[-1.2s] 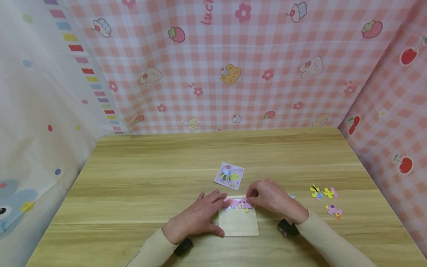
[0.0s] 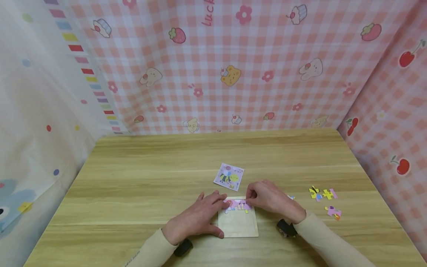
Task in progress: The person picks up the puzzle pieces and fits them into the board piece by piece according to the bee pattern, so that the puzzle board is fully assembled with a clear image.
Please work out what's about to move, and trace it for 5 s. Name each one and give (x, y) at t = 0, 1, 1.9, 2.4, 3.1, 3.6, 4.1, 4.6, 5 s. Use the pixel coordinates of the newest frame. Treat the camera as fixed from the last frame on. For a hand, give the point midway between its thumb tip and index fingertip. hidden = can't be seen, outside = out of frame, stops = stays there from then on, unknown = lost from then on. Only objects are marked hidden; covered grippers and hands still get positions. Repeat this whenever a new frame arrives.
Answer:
right hand: (245, 199) (248, 203) (251, 199) (273, 184) (299, 174) (308, 174) (308, 178) (300, 187) (286, 193)

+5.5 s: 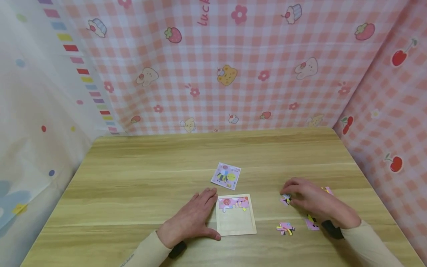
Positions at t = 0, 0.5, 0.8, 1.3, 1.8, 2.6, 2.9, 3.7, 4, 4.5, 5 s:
pink puzzle piece with white wing and stripes: (286, 199) (287, 198) (286, 199) (283, 196) (278, 194) (262, 195) (256, 200) (231, 212) (225, 214) stops
right hand: (281, 196) (283, 193) (284, 192) (281, 191) (276, 188) (261, 190) (255, 195) (233, 204) (227, 207) stops

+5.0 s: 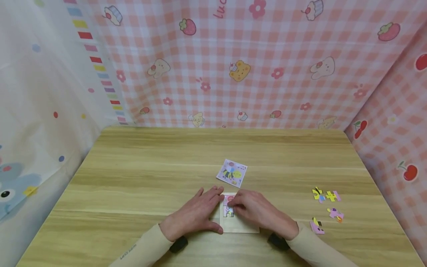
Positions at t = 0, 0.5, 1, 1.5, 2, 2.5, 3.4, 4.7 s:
right hand: (230, 204) (235, 215) (234, 217) (235, 215) (250, 204) (278, 191) (320, 178) (309, 190)

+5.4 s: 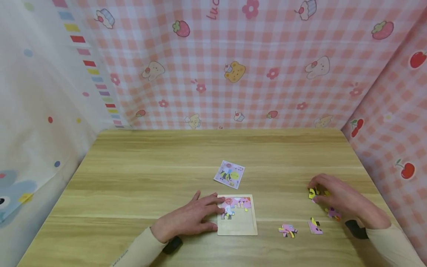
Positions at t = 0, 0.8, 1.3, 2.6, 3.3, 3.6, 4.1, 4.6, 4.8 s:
yellow, black and blue puzzle piece: (314, 194) (305, 192) (294, 190) (262, 196) (247, 205) (244, 206) (239, 210) (235, 213) (235, 213)
right hand: (305, 191) (299, 187) (289, 186) (259, 191) (246, 198) (243, 200) (239, 204) (236, 207) (237, 207)

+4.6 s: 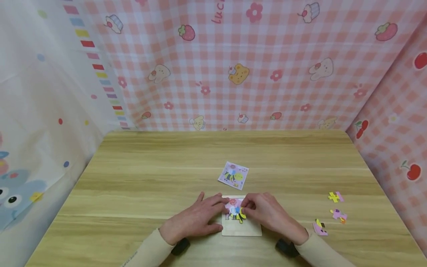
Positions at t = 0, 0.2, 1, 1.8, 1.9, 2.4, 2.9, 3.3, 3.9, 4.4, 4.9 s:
right hand: (240, 207) (241, 208) (244, 214) (244, 220) (244, 219) (257, 207) (277, 199) (296, 192) (313, 186) (329, 187) (332, 189)

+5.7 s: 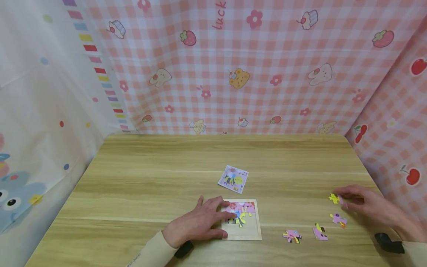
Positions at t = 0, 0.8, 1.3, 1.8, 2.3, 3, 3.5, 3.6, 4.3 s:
yellow and pink puzzle piece: (336, 200) (336, 199) (337, 200) (334, 200) (325, 198) (307, 202) (290, 206) (288, 207) (271, 213)
right hand: (330, 195) (332, 197) (333, 197) (331, 195) (323, 194) (306, 196) (290, 201) (288, 201) (271, 207)

